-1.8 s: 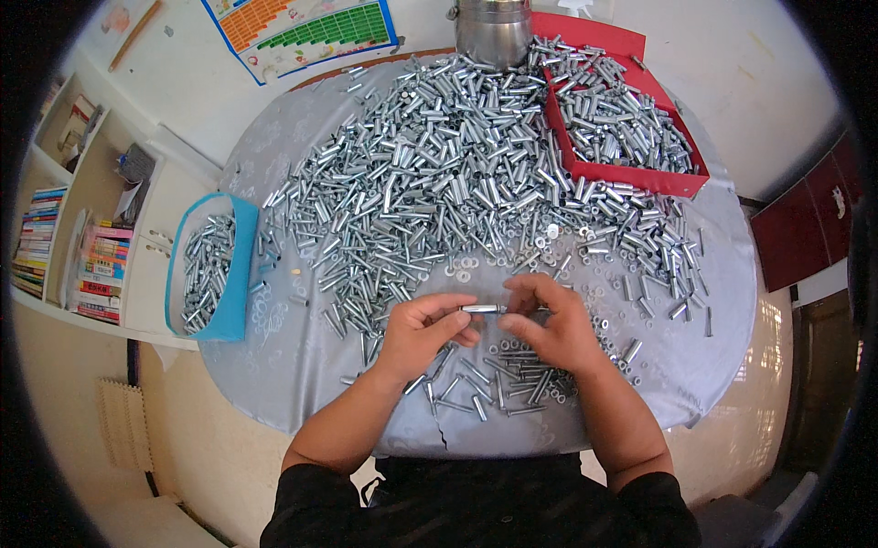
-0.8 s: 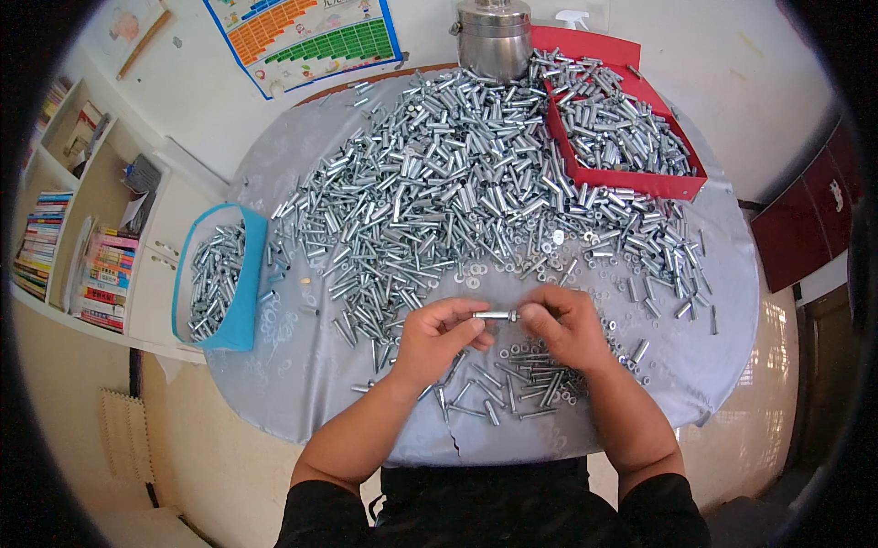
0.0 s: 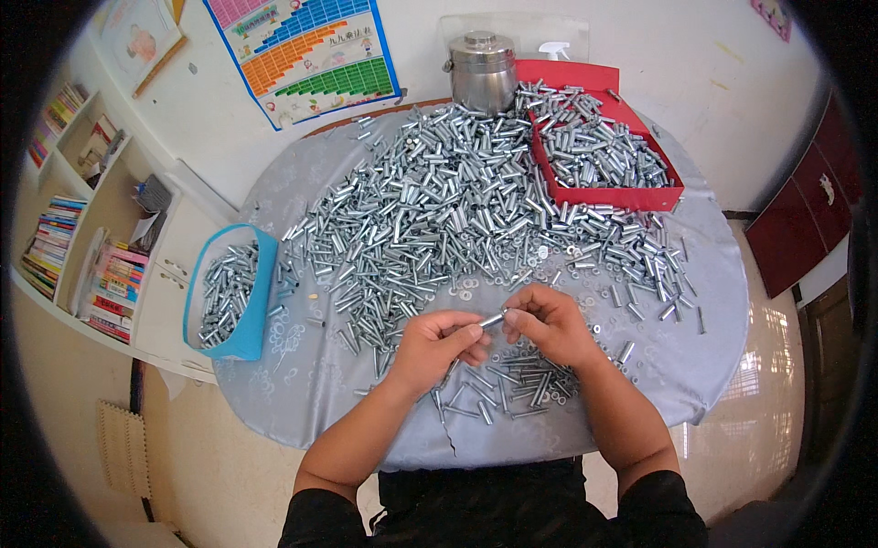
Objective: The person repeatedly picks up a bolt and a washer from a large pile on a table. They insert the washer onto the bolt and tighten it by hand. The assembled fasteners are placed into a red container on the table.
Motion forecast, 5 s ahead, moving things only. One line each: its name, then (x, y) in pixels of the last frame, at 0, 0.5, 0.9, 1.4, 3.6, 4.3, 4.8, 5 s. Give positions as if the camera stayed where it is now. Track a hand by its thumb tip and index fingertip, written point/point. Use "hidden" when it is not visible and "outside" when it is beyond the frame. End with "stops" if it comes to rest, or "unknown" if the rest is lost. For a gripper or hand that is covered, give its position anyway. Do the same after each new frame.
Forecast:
silver sleeve bolt with nut: (492, 319) (507, 332) hidden hidden hidden hidden hidden hidden
silver threaded bolt: hidden hidden hidden (437, 329) (457, 323) (471, 293) stops
left hand: (474, 329)/(482, 319) (447, 300)/(453, 292) (410, 287)/(416, 280) (433, 332)/(435, 321) (450, 304)/(455, 295) (450, 283)/(455, 273) (448, 293)/(453, 284) (446, 290)/(450, 280)
right hand: (509, 318)/(504, 311) (519, 316)/(520, 318) (558, 248)/(551, 240) (562, 259)/(554, 259) (533, 260)/(536, 240) (536, 325)/(522, 294) (547, 296)/(546, 282) (547, 292)/(546, 282)

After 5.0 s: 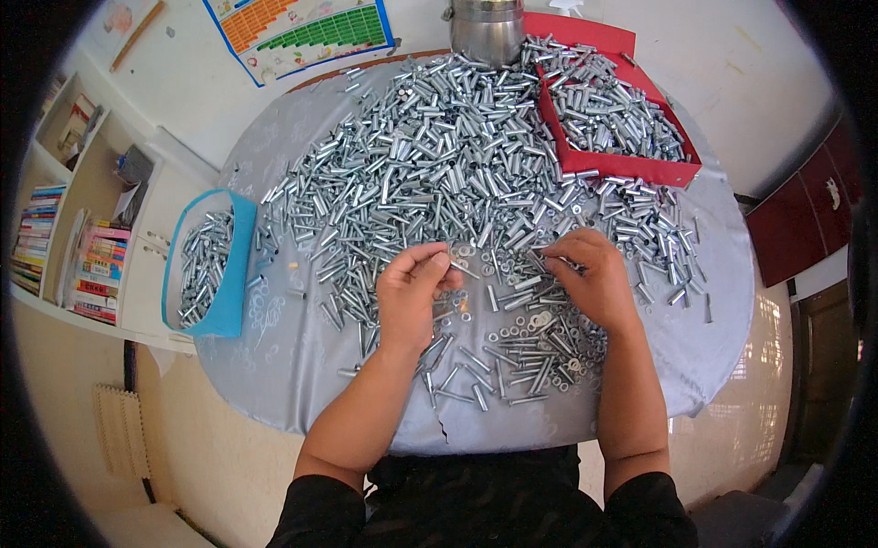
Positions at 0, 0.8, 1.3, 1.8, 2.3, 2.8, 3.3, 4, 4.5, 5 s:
silver threaded bolt: (464, 270) (456, 263) (468, 264) (473, 263) (476, 263) (451, 250) (454, 256) (483, 265) (484, 268) (493, 273)
silver metal sleeve: hidden (500, 301) (508, 263) (497, 263) (484, 262) (455, 248) (456, 255) (486, 264) (487, 266) (496, 271)
left hand: (440, 259)/(445, 248) (432, 256)/(436, 245) (448, 264)/(452, 251) (457, 266)/(462, 255) (457, 268)/(466, 256) (434, 258)/(441, 245) (435, 261)/(445, 249) (464, 271)/(471, 259) (465, 273)/(472, 263) (478, 281)/(484, 270)
right hand: (554, 266)/(553, 254) (500, 304)/(500, 289) (522, 262)/(519, 252) (512, 273)/(511, 260) (513, 276)/(514, 259) (503, 279)/(496, 269) (498, 282)/(504, 276) (513, 266)/(514, 258) (513, 273)/(514, 266) (512, 272)/(513, 249)

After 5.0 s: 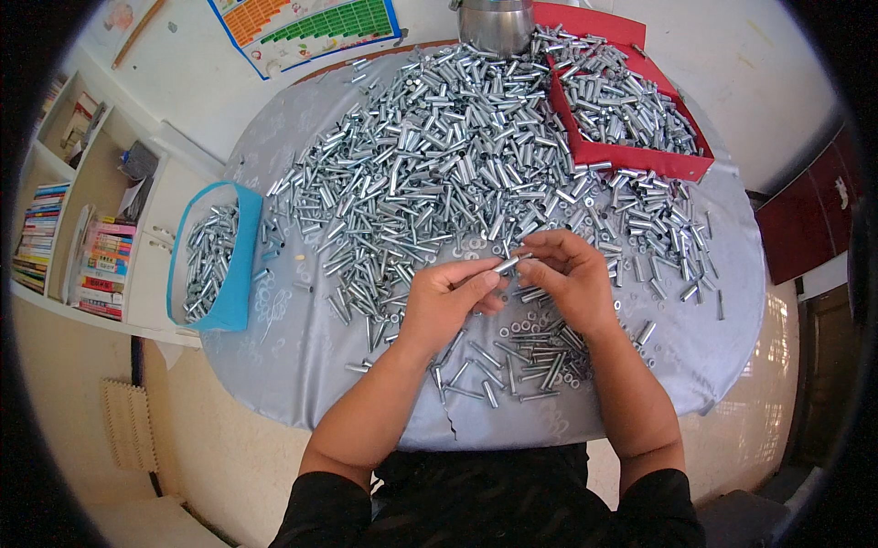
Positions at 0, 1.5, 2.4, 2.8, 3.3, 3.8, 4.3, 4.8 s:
silver threaded bolt: (505, 266) (485, 252) (490, 255) (498, 261) (503, 266) (489, 254) (494, 257) (495, 258)
silver metal sleeve: (508, 264) (488, 251) (493, 254) (501, 261) (505, 266) (491, 253) (496, 257) (497, 258)
left hand: (489, 275)/(496, 262) (469, 261)/(477, 249) (473, 264)/(480, 251) (483, 270)/(489, 256) (488, 275)/(496, 260) (472, 264)/(479, 250) (477, 266)/(483, 252) unknown
right hand: (525, 265)/(525, 241) (579, 265)/(584, 262) (553, 274)/(551, 266) (543, 260)/(545, 255) (530, 273)/(532, 260) (563, 256)/(564, 246) (555, 264)/(556, 253) (547, 259)/(546, 242)

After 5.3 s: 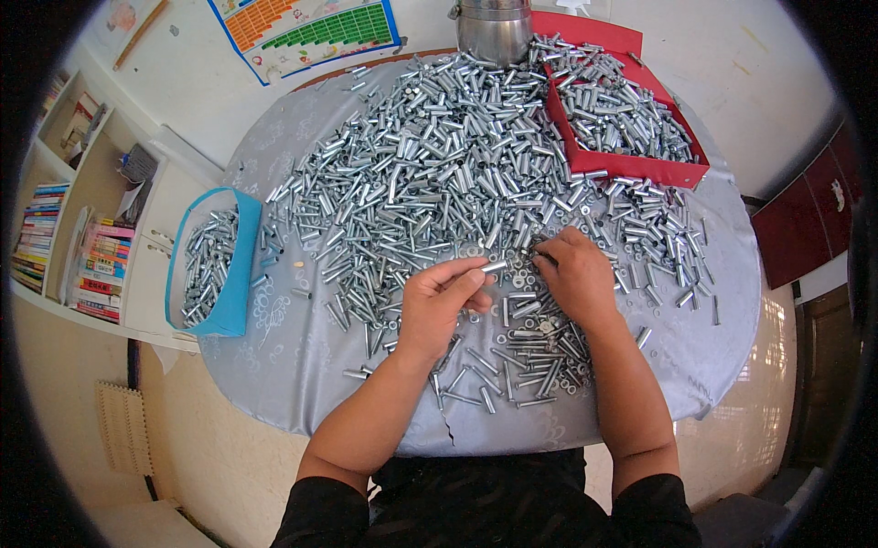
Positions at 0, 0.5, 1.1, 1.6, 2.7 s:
small hex nut: (534, 256) (522, 259) (522, 269) stops
right hand: (542, 262)/(544, 252) (530, 269)/(529, 259) (527, 273)/(523, 272) (530, 272)/(531, 273) (525, 282)/(529, 273)

